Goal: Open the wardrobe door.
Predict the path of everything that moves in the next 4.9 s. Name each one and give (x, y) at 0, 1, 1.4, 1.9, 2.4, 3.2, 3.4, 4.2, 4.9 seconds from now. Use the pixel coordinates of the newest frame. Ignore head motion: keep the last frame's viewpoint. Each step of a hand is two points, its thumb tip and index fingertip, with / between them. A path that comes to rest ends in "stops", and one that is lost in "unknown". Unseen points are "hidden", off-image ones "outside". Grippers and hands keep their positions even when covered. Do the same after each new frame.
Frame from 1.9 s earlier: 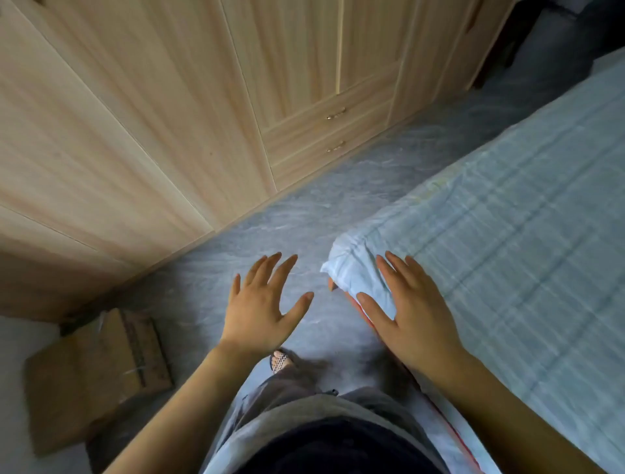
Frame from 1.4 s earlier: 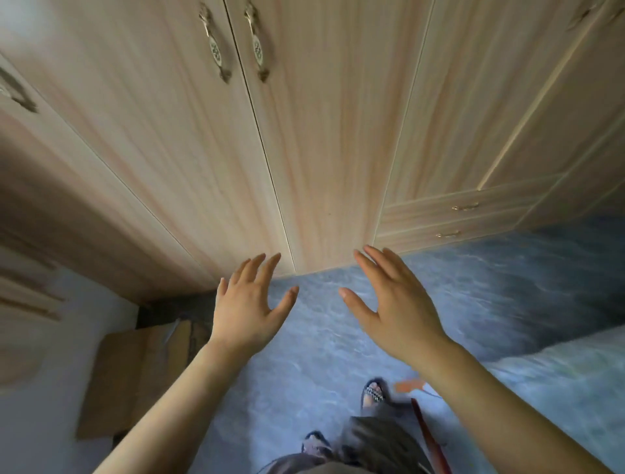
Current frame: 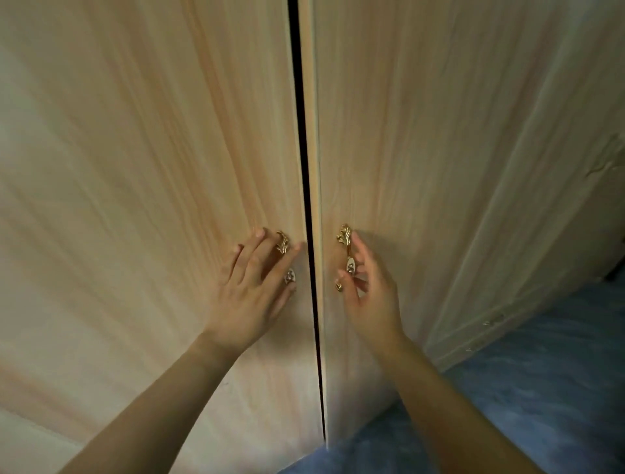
wooden wardrobe door: (420, 186) outside outside outside outside outside stops
wooden wardrobe door: (156, 205) (156, 205) (156, 205) (156, 205) (156, 205) (156, 205) (156, 205) (156, 205) (193, 248)
left hand: (289, 276)/(293, 241) outside outside outside outside outside (559, 449)/(522, 394) (304, 280)/(278, 254) (305, 296)/(305, 268)
right hand: (344, 269)/(353, 231) outside outside outside outside outside (620, 464)/(585, 414) (321, 247)/(311, 209) (315, 245)/(306, 201)

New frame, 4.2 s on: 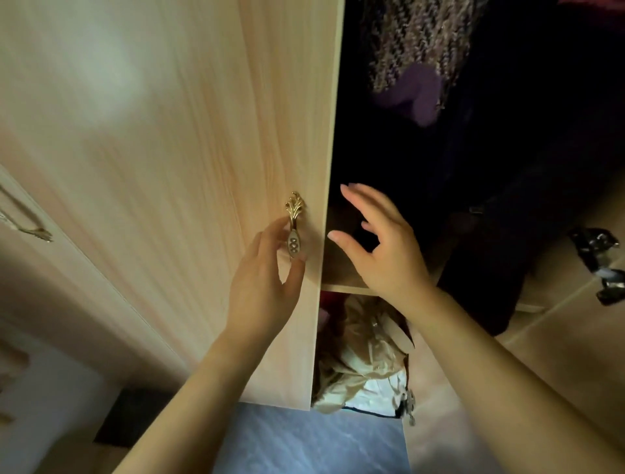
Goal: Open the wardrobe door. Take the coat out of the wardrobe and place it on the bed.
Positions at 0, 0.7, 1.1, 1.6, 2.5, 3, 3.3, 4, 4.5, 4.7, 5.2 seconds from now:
wooden wardrobe door: (195, 166) (207, 175) (165, 206) outside outside outside outside hidden hidden hidden hidden
left hand: (305, 254)/(290, 218) (294, 271)/(297, 242) (256, 336)/(250, 311) outside outside outside outside (113, 379)/(92, 310) outside unknown
right hand: (333, 229)/(343, 184) (319, 222)/(328, 171) (285, 300)/(294, 232) outside unknown

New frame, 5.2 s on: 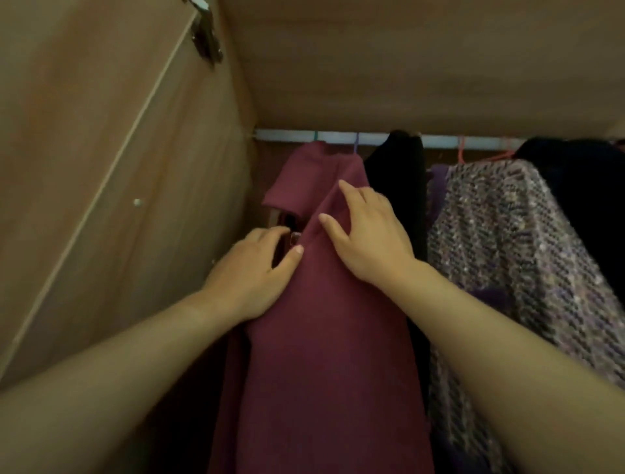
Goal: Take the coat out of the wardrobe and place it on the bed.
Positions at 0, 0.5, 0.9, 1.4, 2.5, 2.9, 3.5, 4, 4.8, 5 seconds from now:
maroon coat on teal hanger: (327, 342) (372, 289) (363, 263) (356, 256) (347, 280) (341, 374) outside hidden hidden hidden
left hand: (303, 244)/(290, 224) (331, 242)/(316, 213) (341, 174)/(339, 158) (315, 220)/(311, 194) (312, 227)/(311, 199) (298, 245)/(295, 215) (350, 441)/(335, 389) unknown
right hand: (323, 209)/(343, 175) (346, 186)/(357, 165) (344, 173)/(347, 159) (332, 176)/(333, 169) (384, 174)/(382, 167) (406, 264)/(403, 250) outside/(491, 415) unknown

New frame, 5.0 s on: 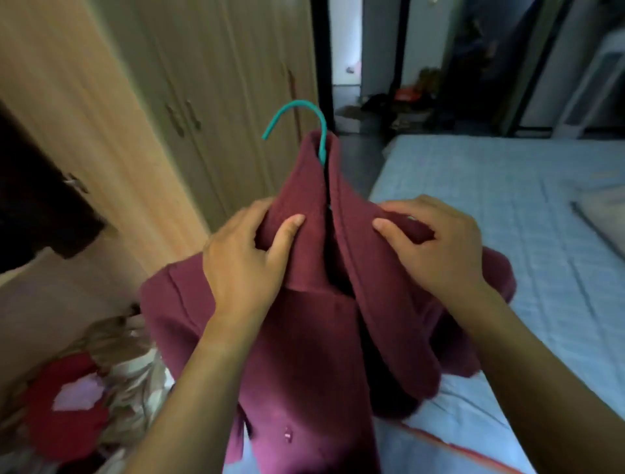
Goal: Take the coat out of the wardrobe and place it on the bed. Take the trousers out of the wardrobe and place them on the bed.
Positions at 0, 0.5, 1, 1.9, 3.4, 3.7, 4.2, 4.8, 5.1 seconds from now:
maroon coat on teal hanger: (322, 352) (582, 276) (536, 214) (512, 260) hidden hidden hidden hidden hidden
left hand: (302, 212)/(287, 200) (565, 214)/(547, 200) (525, 183)/(509, 184) (461, 212)/(442, 206) outside outside outside unknown
right hand: (375, 216)/(374, 204) outside (579, 198)/(587, 194) (495, 222)/(497, 218) outside outside outside unknown

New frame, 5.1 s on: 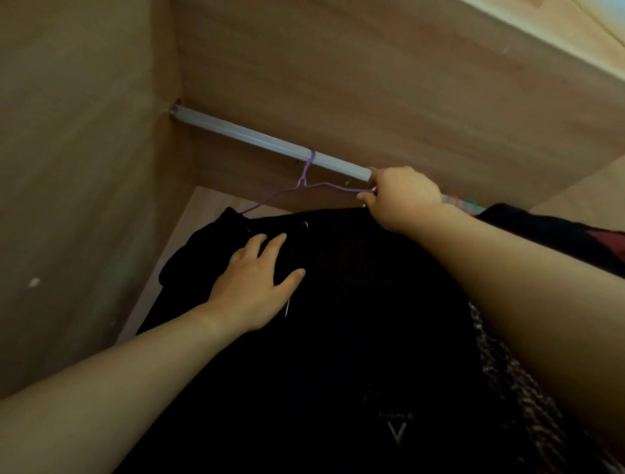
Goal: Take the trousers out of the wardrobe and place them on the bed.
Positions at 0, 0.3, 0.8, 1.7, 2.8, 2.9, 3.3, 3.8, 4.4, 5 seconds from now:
black trousers on purple hanger: (332, 362) (327, 345) (326, 341) (329, 345) outside outside hidden hidden hidden hidden
left hand: (304, 264)/(285, 229) (291, 282)/(278, 245) (284, 290)/(280, 248) (262, 284)/(264, 242) outside unknown
right hand: (357, 192)/(373, 188) (359, 192)/(357, 189) (362, 190)/(362, 192) (399, 174)/(389, 172) outside outside unknown

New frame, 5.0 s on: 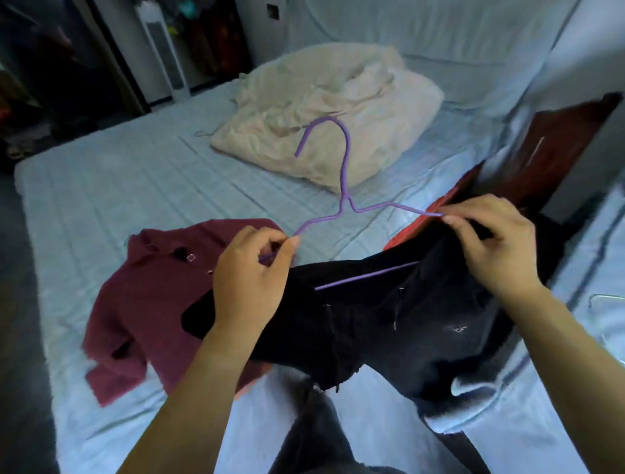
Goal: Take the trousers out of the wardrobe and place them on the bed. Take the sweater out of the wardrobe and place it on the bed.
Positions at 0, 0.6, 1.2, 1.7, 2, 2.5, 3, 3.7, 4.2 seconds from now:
maroon coat on teal hanger: (166, 303) (166, 303) (166, 303) (166, 303) (166, 303) (166, 303) (166, 303) (200, 303) (165, 301)
black trousers on purple hanger: (376, 327) (355, 248) (327, 222) (329, 254) (328, 258) (336, 230) stops
left hand: (293, 238)/(287, 248) (298, 107)/(297, 111) (259, 76)/(260, 83) (262, 140)/(257, 144) (269, 142)/(260, 152) (264, 179)/(249, 187) (169, 233)/(160, 242) (117, 280)/(110, 282) (63, 277)/(61, 282)
right hand: (449, 212)/(444, 213) (387, 80)/(384, 82) (314, 60)/(311, 61) (298, 117)/(299, 122) (294, 131)/(292, 131) (273, 164)/(271, 172) (188, 222)/(190, 222) (184, 231)/(187, 228) (152, 228)/(151, 228)

